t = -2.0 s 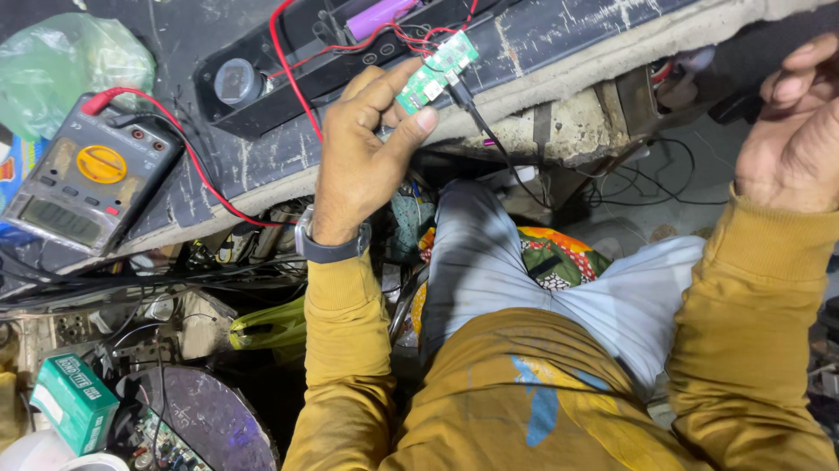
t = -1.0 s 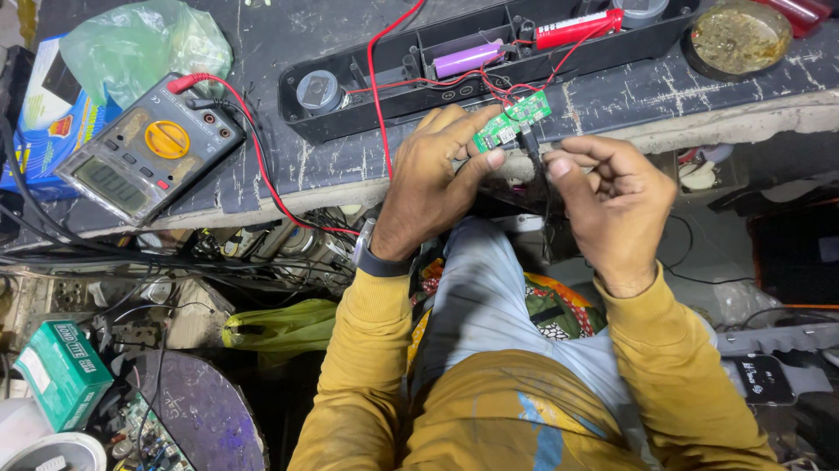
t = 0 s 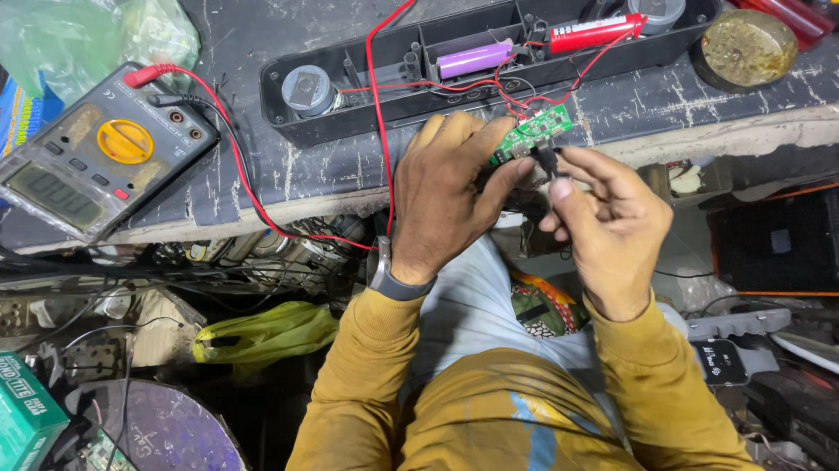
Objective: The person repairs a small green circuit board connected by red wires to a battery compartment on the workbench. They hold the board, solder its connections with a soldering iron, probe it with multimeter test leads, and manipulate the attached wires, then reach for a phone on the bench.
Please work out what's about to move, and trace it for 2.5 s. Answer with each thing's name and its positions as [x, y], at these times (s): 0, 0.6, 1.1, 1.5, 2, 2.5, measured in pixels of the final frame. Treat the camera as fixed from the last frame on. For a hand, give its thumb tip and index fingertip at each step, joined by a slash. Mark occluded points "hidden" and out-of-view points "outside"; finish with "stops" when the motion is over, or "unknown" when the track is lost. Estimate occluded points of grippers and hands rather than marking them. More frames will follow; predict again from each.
small green circuit board: [531, 135] [553, 124] [564, 126] [583, 124] [595, 123] [596, 121]
yellow soldering iron: hidden outside outside outside [803, 103] [776, 102]
black USB charging cable: [552, 174] [561, 177] [577, 180] [591, 175] [599, 176] [600, 175]
left hand: [529, 165]/[511, 117] [527, 117]/[518, 119] [522, 108]/[507, 113] [521, 117]/[496, 123] stops
right hand: [564, 186]/[574, 153] outside outside outside [775, 119]/[766, 112] [769, 128]/[760, 116]

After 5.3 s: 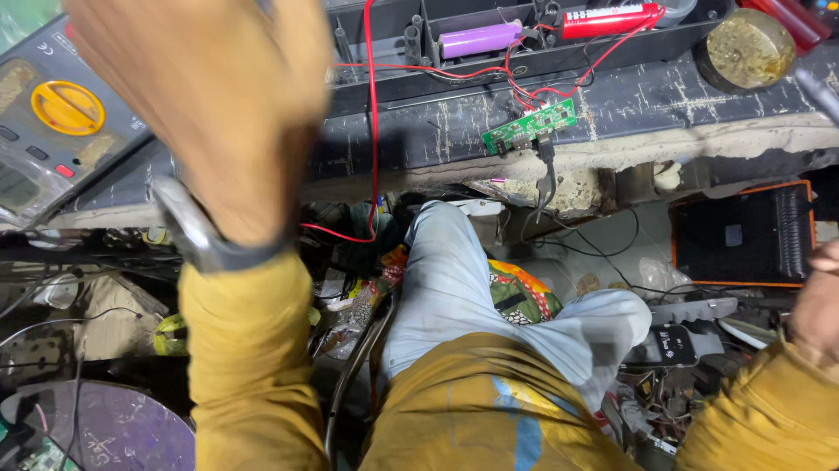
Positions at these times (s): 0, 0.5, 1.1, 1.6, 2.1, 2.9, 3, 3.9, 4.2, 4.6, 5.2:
small green circuit board: [530, 127] [524, 115] [507, 107] [509, 126] [522, 128] [544, 127] stops
yellow soldering iron: [821, 94] [676, 169] [674, 184] [758, 222] [684, 265] [617, 257] [617, 257] [600, 256] [612, 249] [704, 211] [634, 263]
black USB charging cable: [551, 175] [541, 171] [506, 172] [497, 188] [507, 189] [522, 191] stops
right hand: outside/[815, 228] [546, 181]/[619, 198] [531, 189]/[619, 215] [631, 278]/[716, 256] [697, 303]/[722, 276] [614, 279]/[632, 257] [616, 282]/[634, 257] [607, 281]/[610, 265] [625, 284]/[620, 262] [661, 258]/[667, 241] [637, 286]/[646, 271]

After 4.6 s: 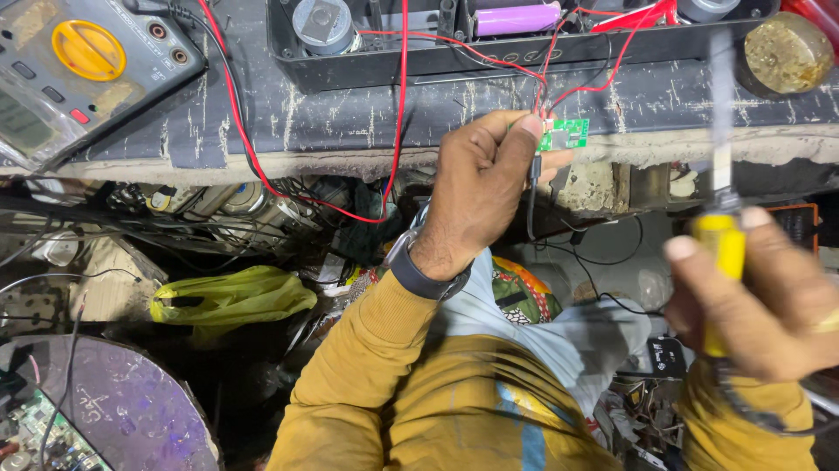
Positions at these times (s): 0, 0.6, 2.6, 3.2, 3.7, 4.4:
small green circuit board: [561, 135] [560, 129] [567, 114] [571, 121] [573, 118] [578, 102]
yellow soldering iron: [721, 212] [643, 260] hidden hidden outside hidden
black USB charging cable: [532, 194] [533, 190] [561, 185] [590, 164] [598, 165] [584, 158]
left hand: [533, 121]/[555, 129] [531, 119]/[556, 125] [557, 147]/[562, 87] [576, 147]/[560, 101] [563, 148]/[564, 103] [558, 136]/[555, 88]
right hand: [671, 259]/[680, 241] [646, 284]/[658, 267] unknown

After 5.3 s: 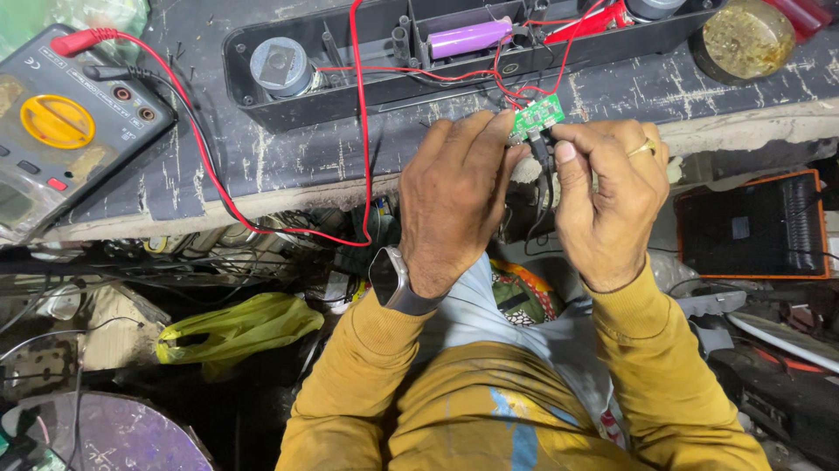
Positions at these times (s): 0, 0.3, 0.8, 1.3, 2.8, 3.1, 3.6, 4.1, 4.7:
black USB charging cable: [545, 167] [546, 170] [549, 172] [550, 171] [548, 168] [547, 171] [540, 171] [543, 164] [536, 148]
right hand: [563, 145]/[560, 139] [568, 143]/[566, 140] [561, 140]/[578, 133] [557, 134]/[578, 128] [554, 131]/[563, 133] [557, 134]/[563, 128] [547, 139]/[553, 131] [727, 27]/[726, 33] outside

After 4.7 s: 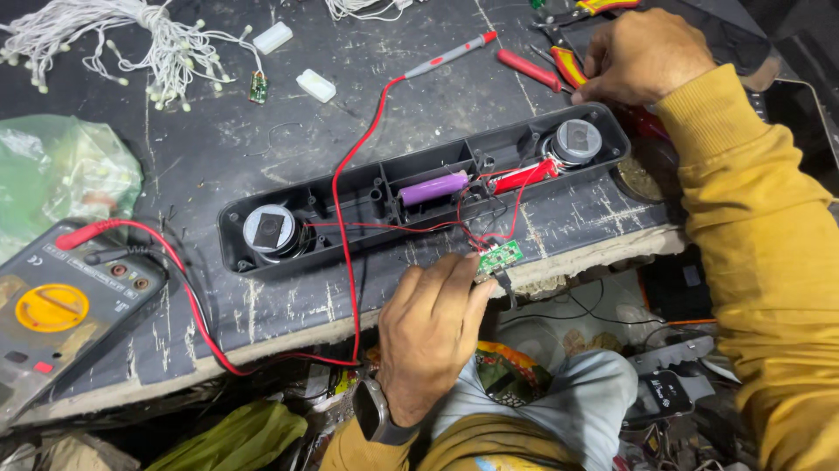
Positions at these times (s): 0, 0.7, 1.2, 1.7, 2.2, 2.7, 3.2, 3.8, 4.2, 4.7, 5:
red-handled craft knife: [537, 72] [537, 72] [537, 72] [594, 122] [671, 191] [614, 214] [598, 215] [604, 215] [608, 222] [603, 223] [609, 212]
left hand: [491, 286]/[472, 255] [486, 284]/[467, 252] [486, 276]/[473, 246] [497, 282]/[478, 248] [497, 286]/[481, 251] [496, 289]/[480, 255] [496, 289]/[479, 256] [494, 289]/[476, 255] [486, 288]/[474, 252] [486, 287]/[472, 254] [475, 294]/[471, 254]
right hand: [578, 100]/[600, 77] [598, 94]/[615, 59] [580, 71]/[588, 56] [600, 147]/[606, 138] [624, 208]/[640, 208] [558, 227]/[577, 219] [547, 230]/[560, 224] [543, 232]/[564, 228] [546, 237]/[583, 225] [547, 238]/[580, 234] [566, 226]/[584, 224]

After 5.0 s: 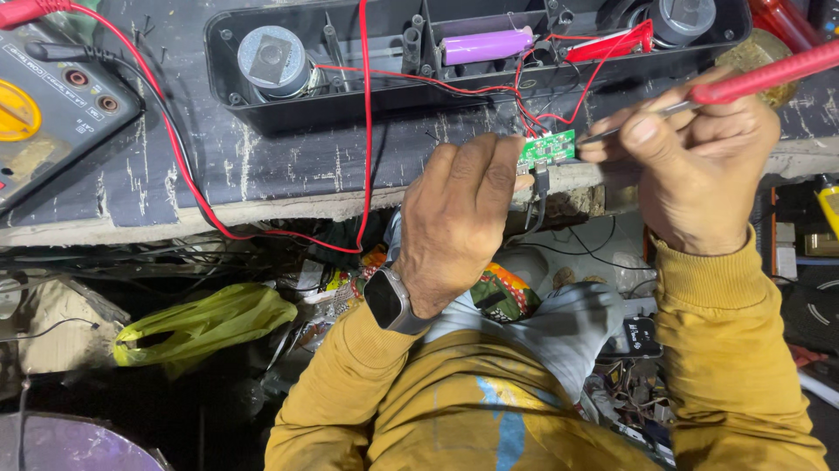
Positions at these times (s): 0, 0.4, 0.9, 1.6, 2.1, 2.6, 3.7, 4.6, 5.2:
red-handled craft knife: [714, 93] [722, 103] [701, 87] [695, 97] [686, 86] [680, 87] [680, 86] [681, 90] [688, 85]
right hand: [639, 116]/[658, 119] [643, 120]/[665, 121] [614, 124]/[637, 114] [604, 134]/[639, 128] [599, 134]/[619, 132] [598, 133]/[608, 126] [594, 135]/[604, 123] [593, 139]/[617, 127] [598, 136]/[633, 122]

